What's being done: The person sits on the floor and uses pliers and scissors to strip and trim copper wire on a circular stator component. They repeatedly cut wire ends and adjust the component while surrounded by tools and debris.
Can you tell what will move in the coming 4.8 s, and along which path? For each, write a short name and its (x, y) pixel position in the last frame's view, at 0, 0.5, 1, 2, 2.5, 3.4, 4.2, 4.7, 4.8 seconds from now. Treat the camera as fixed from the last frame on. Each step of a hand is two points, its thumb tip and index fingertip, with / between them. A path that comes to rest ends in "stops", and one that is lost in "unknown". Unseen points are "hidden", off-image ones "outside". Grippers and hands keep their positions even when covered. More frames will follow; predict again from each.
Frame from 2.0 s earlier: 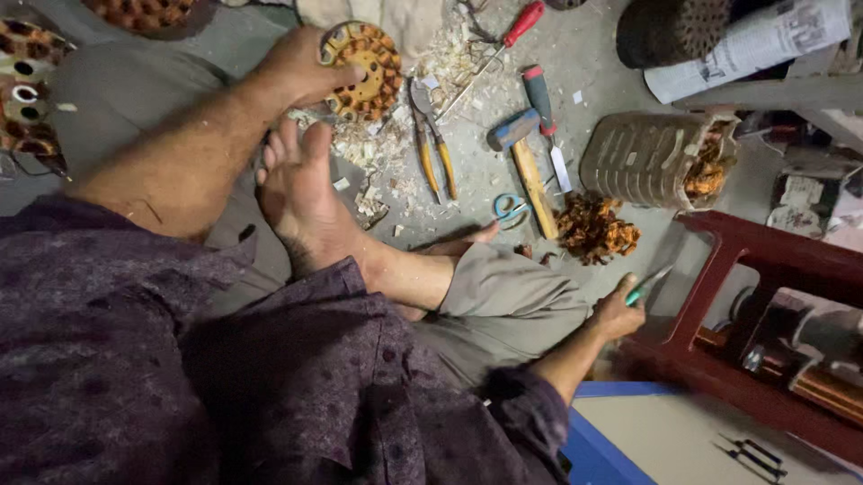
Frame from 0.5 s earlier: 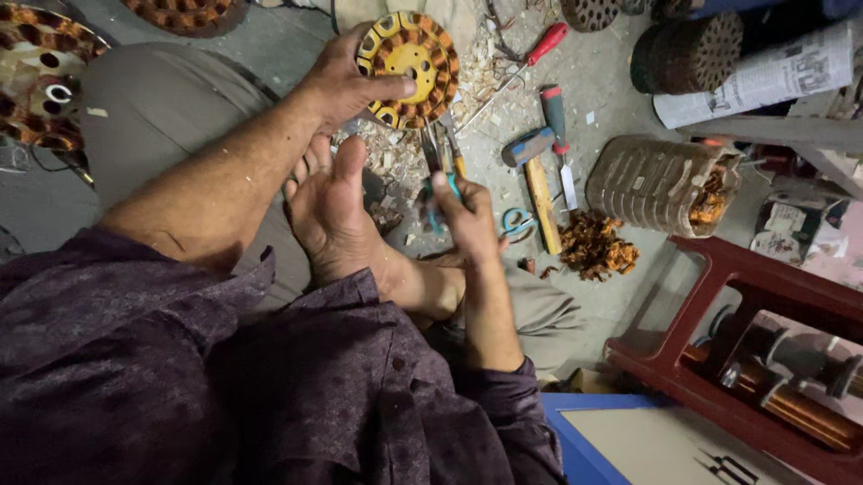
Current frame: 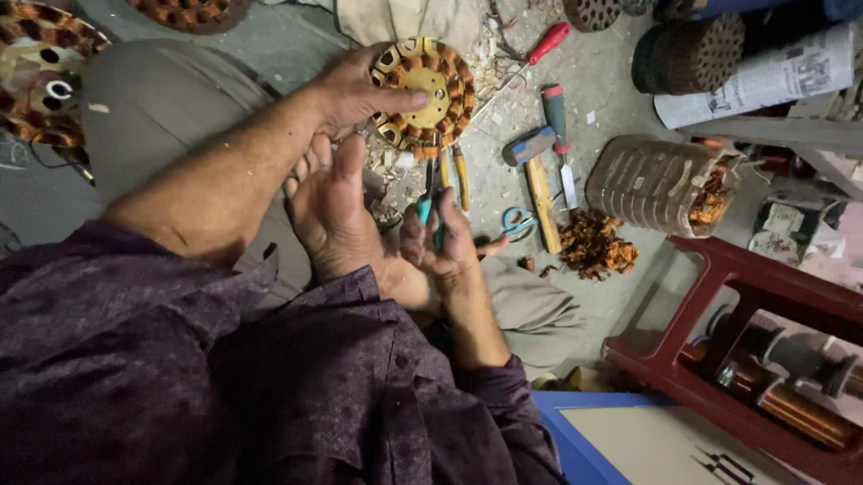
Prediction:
yellow circular stator with copper coils: (421, 94) (415, 87) (393, 68) (369, 66) (388, 63) (399, 71) (408, 81) (415, 86) (417, 94)
teal-handled needle-nose pliers: (431, 197) (435, 180) (509, 225) (622, 285) (532, 221) (439, 180) (424, 192) (425, 195) (426, 180)
left hand: (418, 106)/(405, 50) (417, 104)/(405, 55) (396, 75)/(370, 17) (374, 67)/(365, 35) (396, 71)/(387, 38) (406, 77)/(403, 40) (408, 89)/(410, 54) (411, 96)/(408, 56) (415, 104)/(417, 61)
right hand: (454, 186)/(424, 228) (419, 190)/(425, 206) (494, 233)/(509, 233) (613, 297)/(617, 301) (518, 229)/(518, 232) (425, 189)/(427, 201) (432, 193)/(415, 218) (446, 197)/(422, 223) (446, 183)/(422, 208)

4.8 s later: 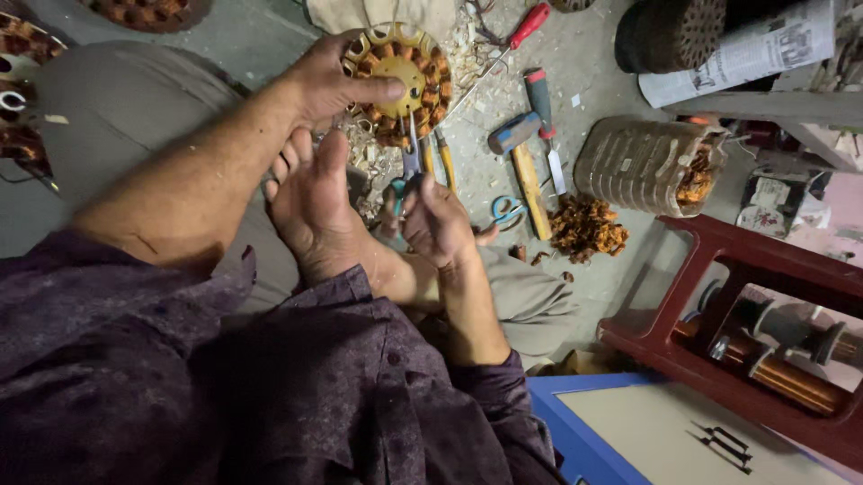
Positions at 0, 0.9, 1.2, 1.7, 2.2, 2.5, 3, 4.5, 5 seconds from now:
yellow circular stator with copper coils: (396, 84) (363, 55) (351, 65) (354, 49) (377, 52) (382, 59) (380, 55) (368, 64) (374, 88)
teal-handled needle-nose pliers: (411, 172) (576, 232) (618, 264) (517, 217) (434, 165) (430, 166) (429, 167) (398, 180) (402, 191)
left hand: (395, 94)/(395, 50) (358, 57)/(340, 27) (348, 41)/(344, 31) (363, 56)/(353, 23) (382, 68)/(380, 37) (388, 80)/(386, 45) (387, 73)/(388, 37) (372, 88)/(375, 51) (369, 106)/(377, 73)
right hand: (431, 175)/(408, 201) (559, 239)/(576, 237) (622, 276)/(620, 273) (501, 224)/(497, 221) (425, 181)/(417, 180) (419, 180)/(417, 185) (419, 184)/(422, 194) (414, 176)/(396, 203) (422, 175)/(414, 218)

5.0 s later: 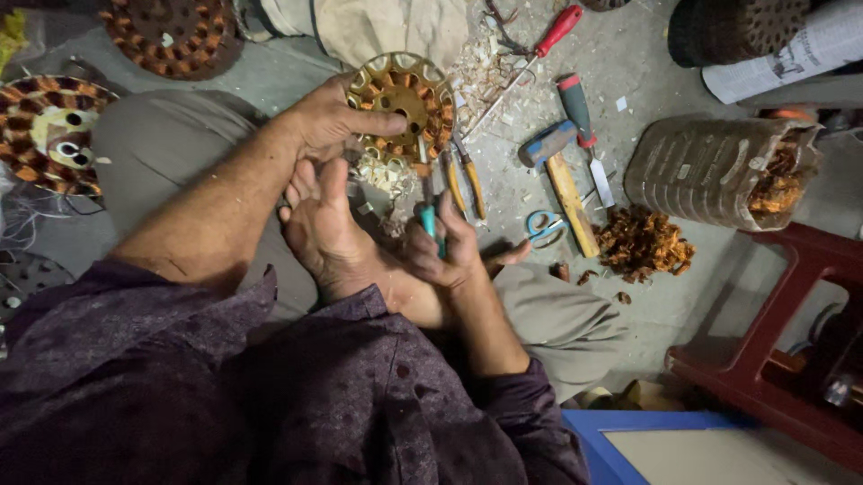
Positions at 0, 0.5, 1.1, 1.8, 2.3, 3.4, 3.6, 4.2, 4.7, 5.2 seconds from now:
yellow circular stator with copper coils: (401, 108) (392, 87) (381, 70) (388, 75) (400, 87) (381, 71) (383, 70) (381, 72) (396, 77) (409, 99)
teal-handled needle-nose pliers: (429, 207) (602, 223) (530, 215) (444, 185) (430, 200) (665, 261) (666, 278) (462, 200) (444, 184) (428, 187)
left hand: (394, 126)/(405, 93) (395, 111)/(391, 80) (387, 87)/(383, 59) (392, 96)/(388, 71) (401, 108)/(406, 78) (392, 91)/(381, 50) (386, 87)/(376, 44) (389, 89)/(372, 43) (402, 97)/(399, 51) (410, 110)/(413, 77)
right hand: (450, 191)/(441, 235) (600, 250)/(582, 244) (541, 217)/(522, 214) (432, 196)/(440, 208) (448, 187)/(433, 222) (658, 268)/(670, 273) (662, 290)/(669, 293) (451, 214)/(445, 209) (433, 192)/(434, 198) (438, 184)/(425, 208)

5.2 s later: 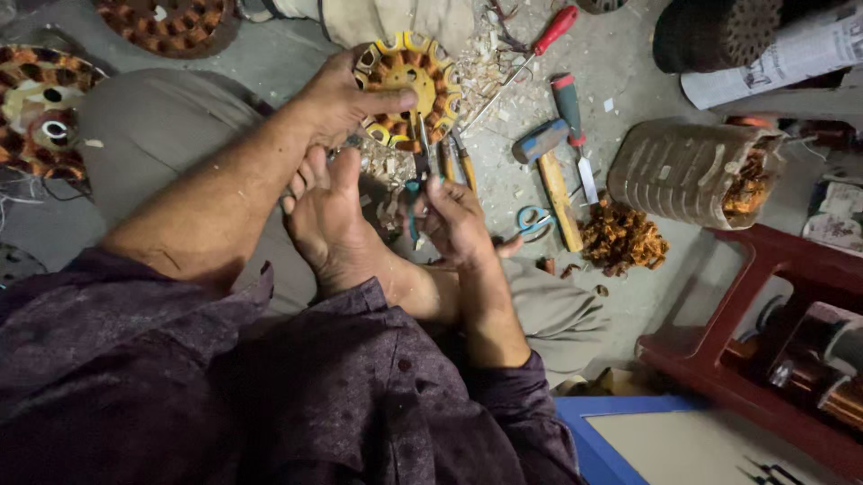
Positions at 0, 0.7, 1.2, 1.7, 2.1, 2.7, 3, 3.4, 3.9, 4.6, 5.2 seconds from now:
yellow circular stator with copper coils: (406, 90) (388, 72) (370, 67) (375, 65) (383, 69) (389, 69) (394, 73) (400, 79) (404, 93) (382, 64) (382, 71)
teal-handled needle-nose pliers: (422, 181) (575, 237) (650, 283) (642, 269) (622, 253) (448, 188) (437, 182) (428, 186) (420, 194) (647, 264) (614, 246)
left hand: (408, 102)/(409, 68) (399, 80)/(377, 33) (379, 75)/(360, 31) (381, 80)/(372, 39) (390, 87)/(380, 37) (395, 89)/(385, 37) (396, 96)/(377, 37) (401, 101)/(398, 48) (405, 117)/(395, 63) (384, 68)/(378, 36) (375, 44)/(377, 42)
right hand: (433, 178)/(418, 201) (562, 231)/(569, 233) (641, 297)/(648, 301) (631, 287)/(635, 286) (599, 258)/(599, 251) (436, 198)/(428, 193) (427, 191)/(427, 201) (437, 188)/(417, 211) (410, 198)/(422, 211) (637, 274)/(648, 273) (599, 256)/(613, 250)

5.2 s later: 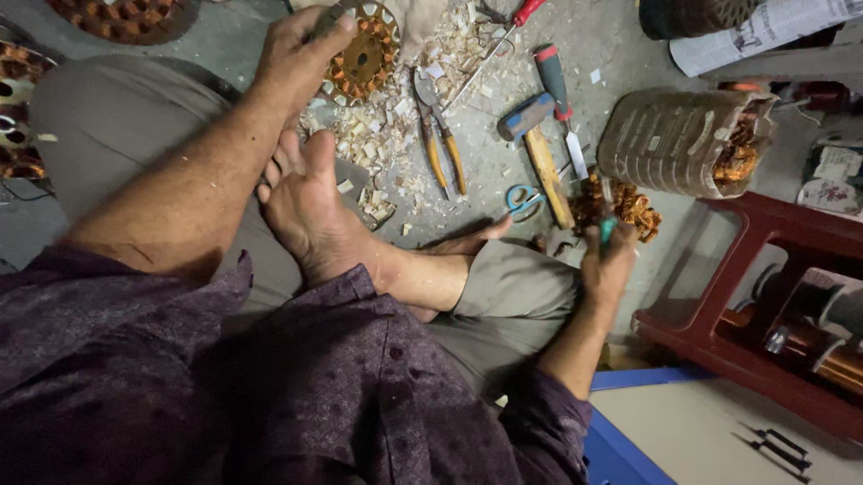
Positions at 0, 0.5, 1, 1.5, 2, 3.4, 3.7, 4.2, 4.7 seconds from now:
yellow circular stator with copper coils: (359, 51) (373, 74) (376, 80) (388, 59) (383, 68) (382, 73) (390, 68) (389, 71) (394, 79)
teal-handled needle-nose pliers: (607, 222) (510, 176) stops
yellow-handled cutting pliers: (437, 131) (437, 131) (431, 130) (418, 153) (408, 138) (408, 136) (415, 129) (406, 137) (410, 134)
left hand: (350, 22)/(352, 21) (382, 55)/(383, 17) (399, 125)/(374, 57) (377, 86)/(362, 31) (377, 92)/(382, 44) (375, 95)/(390, 52) (375, 91)/(387, 43) (379, 91)/(389, 48) (384, 95)/(391, 56)
right hand: (592, 233)/(606, 226) (504, 208)/(507, 180) (432, 181)/(450, 156) (419, 182)/(410, 163) (416, 174)/(411, 147) (396, 149)/(416, 149) (411, 152)/(424, 154) (411, 170)/(415, 158) (412, 155)/(427, 133)

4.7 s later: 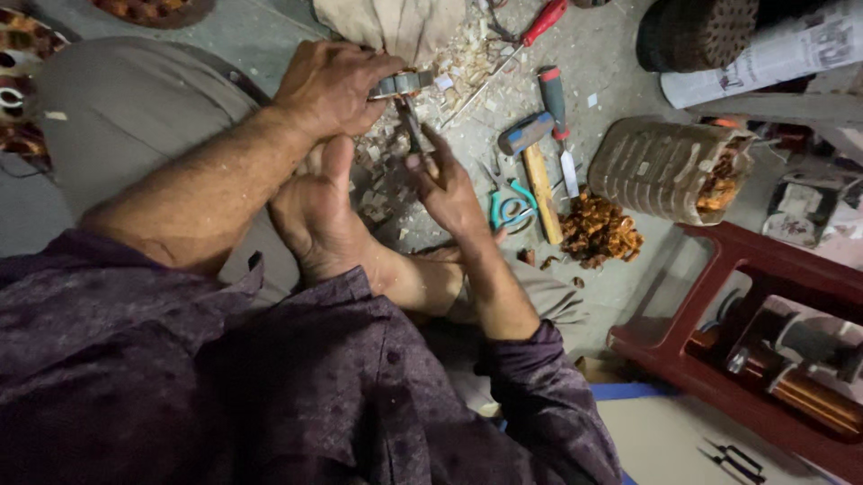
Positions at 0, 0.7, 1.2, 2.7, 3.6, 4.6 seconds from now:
left hand: (389, 100)/(399, 63) (393, 88)/(397, 55) (387, 95)/(397, 50) (391, 108)/(400, 65) stops
right hand: (413, 161)/(427, 140) (404, 143)/(422, 156) (421, 172)/(415, 148) (399, 151)/(418, 162) (421, 180)/(419, 157) (410, 149)/(420, 160)

